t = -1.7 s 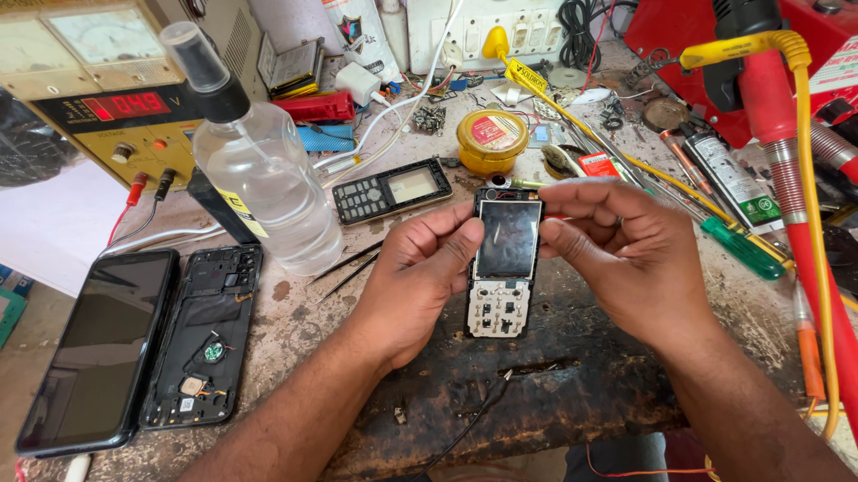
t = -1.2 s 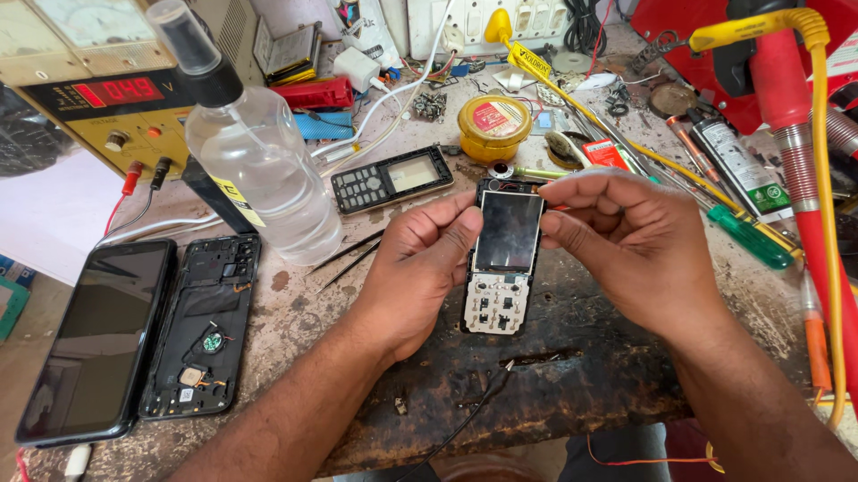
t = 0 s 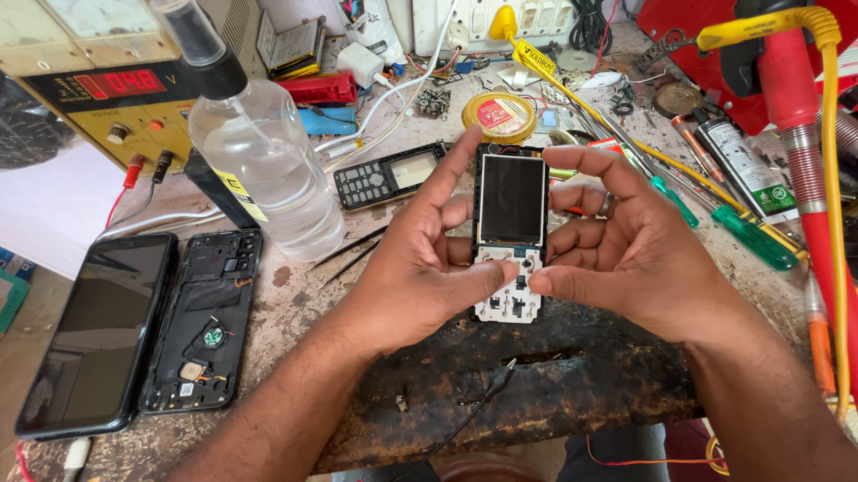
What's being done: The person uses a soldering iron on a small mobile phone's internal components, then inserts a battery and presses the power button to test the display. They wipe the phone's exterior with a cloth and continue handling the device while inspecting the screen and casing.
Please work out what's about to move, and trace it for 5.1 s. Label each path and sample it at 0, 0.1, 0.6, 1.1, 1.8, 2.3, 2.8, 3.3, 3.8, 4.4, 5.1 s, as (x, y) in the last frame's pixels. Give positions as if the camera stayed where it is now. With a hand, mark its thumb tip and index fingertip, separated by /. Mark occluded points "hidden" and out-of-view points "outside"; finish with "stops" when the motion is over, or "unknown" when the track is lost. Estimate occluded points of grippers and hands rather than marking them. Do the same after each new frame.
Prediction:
left hand: (509, 273)/(469, 125) (507, 275)/(470, 128) (509, 274)/(473, 116) (512, 272)/(476, 114) (510, 271)/(477, 115) (507, 270)/(482, 114) (506, 268)/(477, 113) (503, 271)/(473, 115) (506, 267)/(474, 115) (506, 264)/(476, 112) (511, 274)/(493, 129)
right hand: (543, 282)/(547, 161) (545, 281)/(549, 159) (547, 280)/(556, 151) (548, 280)/(557, 150) (544, 280)/(557, 151) (541, 281)/(566, 153) (537, 278)/(557, 152) (537, 280)/(552, 154) (538, 276)/(553, 154) (550, 258)/(563, 160) (572, 216)/(574, 165)

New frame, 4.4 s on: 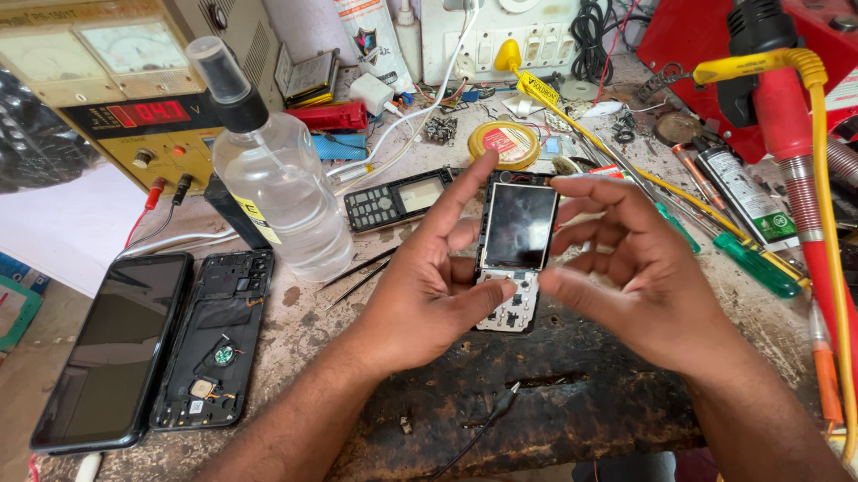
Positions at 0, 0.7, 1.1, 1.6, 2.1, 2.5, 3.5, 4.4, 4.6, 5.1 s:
small keypad phone body with exposed screen and white keypad board: (516, 252) (522, 255) (510, 258) (505, 283) (512, 274) (519, 269) (519, 276) stops
left hand: (508, 291)/(480, 149) (513, 300)/(496, 164) (505, 292)/(478, 176) (501, 318)/(496, 209) (503, 310)/(504, 202) (508, 307)/(510, 193) (512, 313)/(511, 199) (513, 309)/(513, 199) (515, 311)/(514, 201) (518, 314)/(519, 206)
right hand: (551, 286)/(562, 193) (571, 246)/(572, 198) (565, 242)/(561, 185) (563, 241)/(547, 198) (567, 238)/(550, 205) (574, 236)/(569, 207) (573, 238)/(567, 226) (575, 239)/(567, 223) stops

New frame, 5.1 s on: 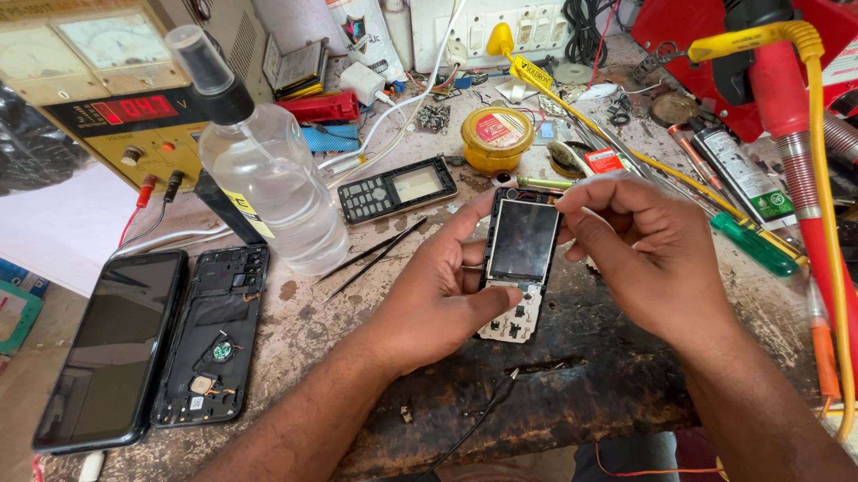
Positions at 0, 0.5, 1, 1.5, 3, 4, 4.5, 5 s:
small keypad phone body with exposed screen and white keypad board: (519, 264) (513, 261) (512, 260) (517, 256) (398, 194) (402, 197) (366, 170) (352, 163)
black phone front casing with keypad: (397, 190) (397, 190) (397, 190) (397, 190) (397, 190) (397, 190) (397, 190) (422, 182)
left hand: (514, 300)/(512, 191) (510, 295)/(500, 182) (508, 296)/(500, 181) (511, 295)/(511, 192) (418, 226)/(380, 120) (391, 234)/(397, 124) (376, 203)/(305, 82) (366, 205)/(296, 78)
right hand: (575, 221)/(566, 207) (557, 263)/(562, 202) (558, 265)/(560, 202) (565, 239)/(571, 212) (463, 198)/(433, 157) (458, 193)/(426, 139) (431, 178)/(426, 162) (369, 188)/(350, 163)

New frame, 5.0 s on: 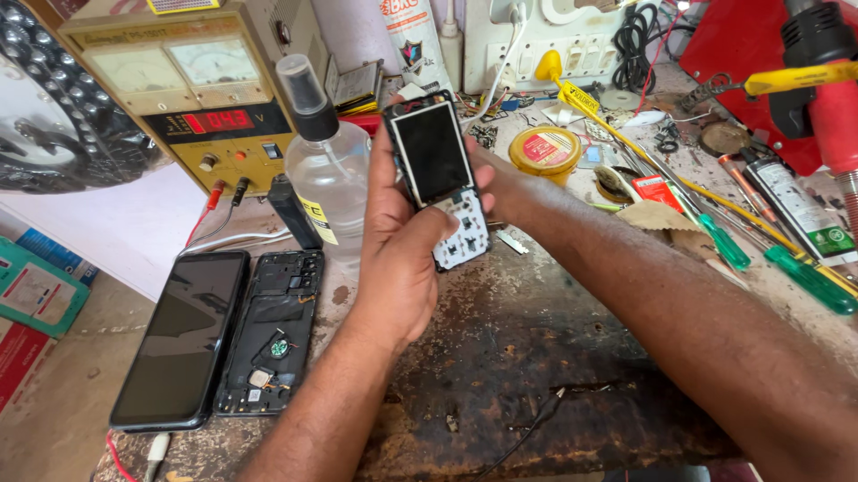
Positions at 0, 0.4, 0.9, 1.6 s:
small keypad phone body with exposed screen and white keypad board: (438, 182) (449, 197) (485, 216) (514, 226)
black phone front casing with keypad: (480, 199) (515, 193) (619, 137) (559, 183)
left hand: (449, 221)/(394, 104) (450, 221)/(430, 120) (436, 182)/(472, 146) (487, 206)/(490, 152)
right hand: (431, 204)/(415, 179) (454, 145)/(437, 111) (656, 154)/(666, 123) (616, 201)/(574, 162)

